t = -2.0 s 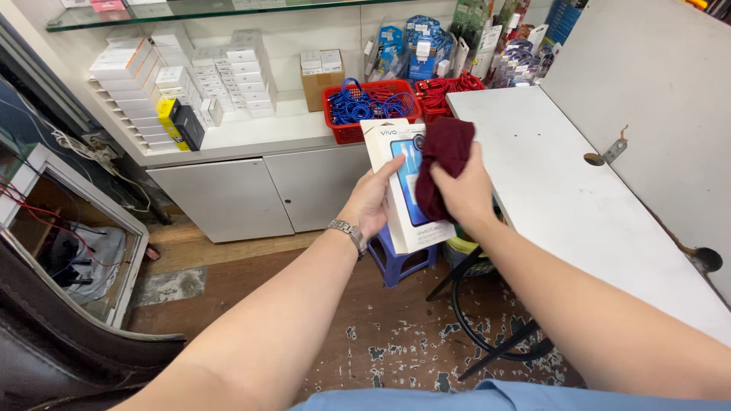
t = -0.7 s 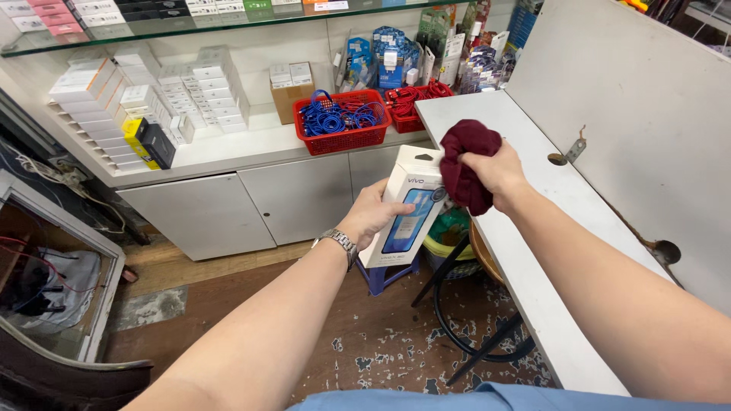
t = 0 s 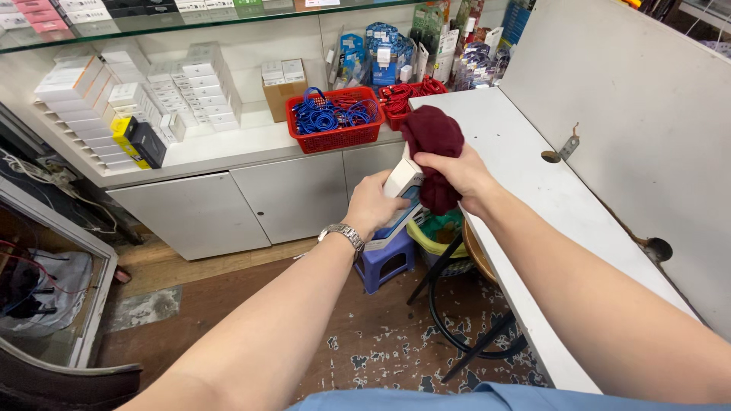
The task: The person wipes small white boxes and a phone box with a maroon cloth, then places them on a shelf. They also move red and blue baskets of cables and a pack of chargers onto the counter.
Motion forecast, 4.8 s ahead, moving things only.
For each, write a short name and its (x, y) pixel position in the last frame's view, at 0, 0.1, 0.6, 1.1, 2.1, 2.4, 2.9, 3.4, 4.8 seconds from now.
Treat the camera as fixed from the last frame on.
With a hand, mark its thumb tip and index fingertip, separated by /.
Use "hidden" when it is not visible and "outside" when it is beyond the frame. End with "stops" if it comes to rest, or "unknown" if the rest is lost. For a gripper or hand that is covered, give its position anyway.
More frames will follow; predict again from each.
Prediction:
white vivo charger box: (397, 203) (401, 196) (394, 186) (369, 186) (406, 188) (409, 184) (404, 215) (376, 211) (432, 176)
maroon cloth: (434, 154) (455, 162) (456, 189) (418, 160) (433, 163) (457, 173) (442, 141) (436, 155) (494, 174)
left hand: (406, 206)/(403, 180) (410, 200)/(407, 175) (374, 153)/(380, 152) (345, 183)/(354, 185) (411, 138)/(407, 163) (395, 141)/(418, 161) (425, 201)/(408, 171) (396, 206)/(398, 178) (407, 143)/(424, 153)
right hand: (418, 158)/(424, 144) (442, 158)/(445, 148) (441, 180)/(440, 183) (399, 166)/(414, 146) (427, 146)/(411, 155) (448, 148)/(435, 156) (429, 128)/(443, 119) (418, 160)/(417, 142) (476, 177)/(497, 178)

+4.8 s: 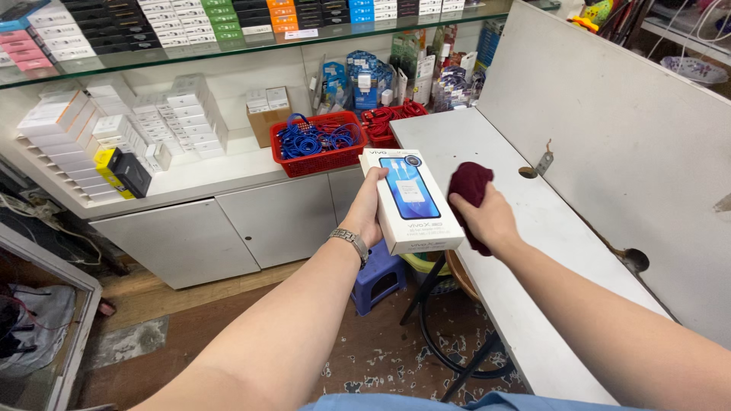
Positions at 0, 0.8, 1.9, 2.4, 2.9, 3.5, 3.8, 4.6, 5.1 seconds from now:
white vivo charger box: (411, 200) (342, 187) (141, 81) (152, 88) (168, 99) (155, 95) (137, 82) stops
maroon cloth: (469, 196) (536, 217) hidden hidden hidden hidden hidden hidden hidden
left hand: (385, 168)/(403, 177) (322, 195)/(328, 205) (202, 151)/(209, 152) (190, 150)/(189, 148) (195, 146)/(193, 143) (187, 143)/(186, 145) (183, 123)/(185, 125) outside outside
right hand: (455, 198)/(476, 198) (358, 193)/(354, 200) (232, 147)/(232, 150) (215, 142)/(224, 139) (219, 143)/(224, 139) (207, 136)/(220, 137) (196, 121)/(202, 118) outside outside

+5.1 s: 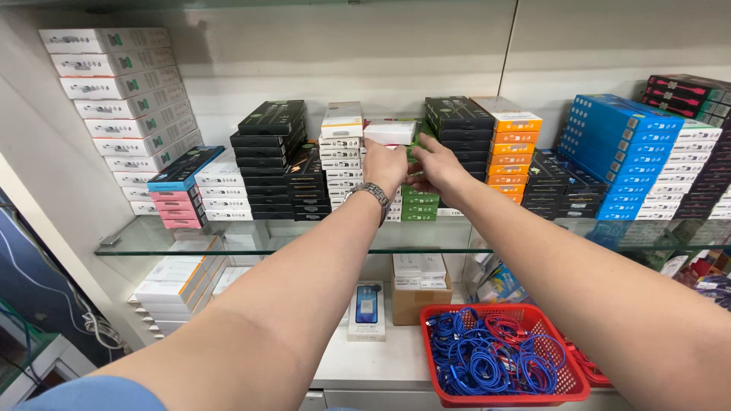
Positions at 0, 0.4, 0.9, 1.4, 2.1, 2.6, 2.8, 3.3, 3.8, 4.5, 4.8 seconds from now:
small white cable box: (389, 132) (386, 123) (400, 124) (427, 165) (475, 239) (446, 283) (396, 317) (291, 319) (260, 280) (252, 266) (255, 279)
left hand: (401, 149)/(373, 141) (386, 137)/(352, 119) (384, 121)/(390, 130) (403, 171)/(399, 178) (454, 244)/(441, 217) (439, 295)/(443, 298) (382, 326)/(381, 330) (263, 336)/(263, 339) (238, 297)/(246, 292) (239, 275)/(241, 277) (265, 281)/(270, 284)
right hand: (415, 150)/(417, 136) (410, 139)/(416, 127) (420, 132)/(414, 128) (450, 177)/(453, 161) (509, 242)/(499, 233) (474, 290)/(462, 281) (426, 327)/(419, 325) (302, 335)/(301, 331) (265, 289)/(267, 287) (256, 270)/(259, 271) (276, 273)/(276, 275)

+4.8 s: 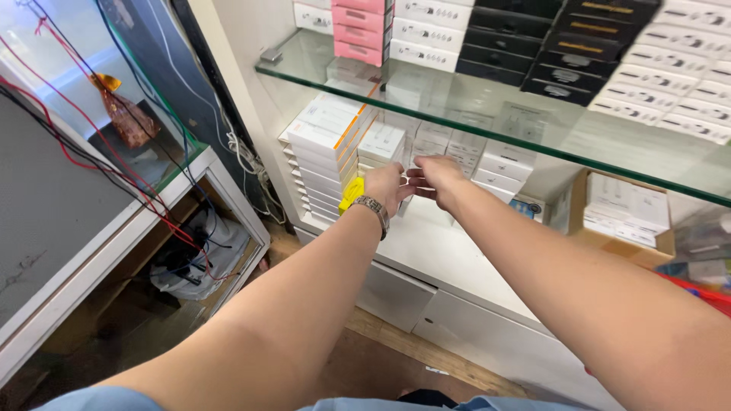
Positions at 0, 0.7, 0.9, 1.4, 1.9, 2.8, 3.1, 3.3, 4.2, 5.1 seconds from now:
left hand: (400, 166)/(402, 169) (576, 267)/(574, 266) (689, 331)/(688, 328) outside unknown
right hand: (417, 160)/(414, 162) (604, 281)/(593, 276) (728, 360)/(710, 353) outside unknown

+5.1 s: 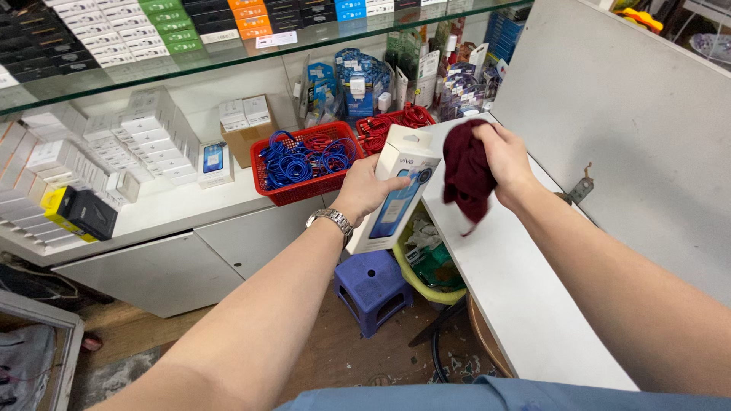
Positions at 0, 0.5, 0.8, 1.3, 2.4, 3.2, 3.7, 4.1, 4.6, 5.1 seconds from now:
maroon cloth: (468, 171) (422, 172) (421, 172) (448, 173) (476, 190) (470, 189) (473, 185) (479, 180) (521, 217) (519, 282)
white vivo charger box: (395, 192) (373, 216) (377, 217) (393, 213) (441, 207) (428, 188) (445, 199) (440, 198) (424, 183) (408, 204)
left hand: (405, 185)/(402, 170) (388, 201)/(383, 185) (393, 203)/(389, 185) (408, 202)/(401, 180) (462, 150)/(437, 147) (411, 134)/(428, 156) (447, 128)/(470, 153) (405, 136)/(429, 149) (370, 156)/(393, 160) (363, 164)/(368, 178)
right hand: (463, 129)/(456, 132) (411, 151)/(416, 141) (407, 153)/(413, 137) (440, 147)/(447, 142) (479, 159)/(477, 153) (474, 157)/(458, 162) (472, 146)/(468, 140) (477, 135)/(466, 139) (510, 199)/(522, 180) (451, 215)/(435, 207)

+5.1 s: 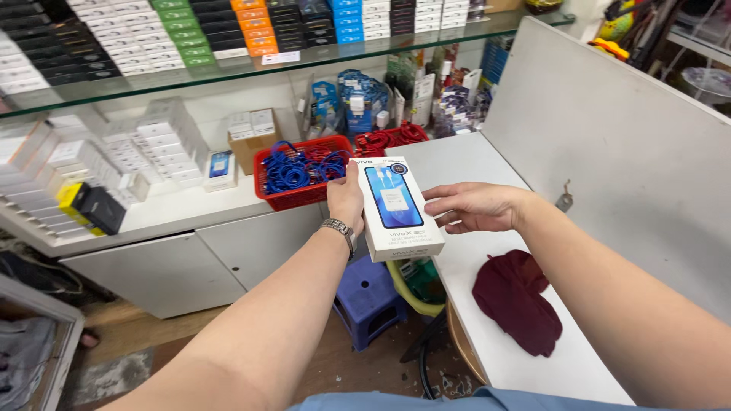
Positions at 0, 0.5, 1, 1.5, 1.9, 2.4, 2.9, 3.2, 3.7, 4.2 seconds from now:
white vivo charger box: (395, 203) (292, 179) (194, 163) (189, 167) (188, 166) (176, 150) (192, 154) stops
left hand: (352, 161)/(357, 176) (269, 184)/(279, 188) (169, 167)/(177, 170) (170, 189)/(173, 189) (174, 182)/(175, 185) (155, 171)/(160, 174) (173, 151)/(179, 155) (196, 143)/(204, 144) (268, 136)/(273, 139) (415, 184)/(420, 187)
right hand: (429, 208)/(416, 202) (312, 183)/(310, 174) (206, 183)/(206, 181) (194, 180)/(192, 180) (199, 175)/(198, 175) (181, 163)/(186, 166) (179, 147)/(181, 152) (202, 137)/(203, 142) (278, 134)/(279, 139) (431, 189)/(430, 188)

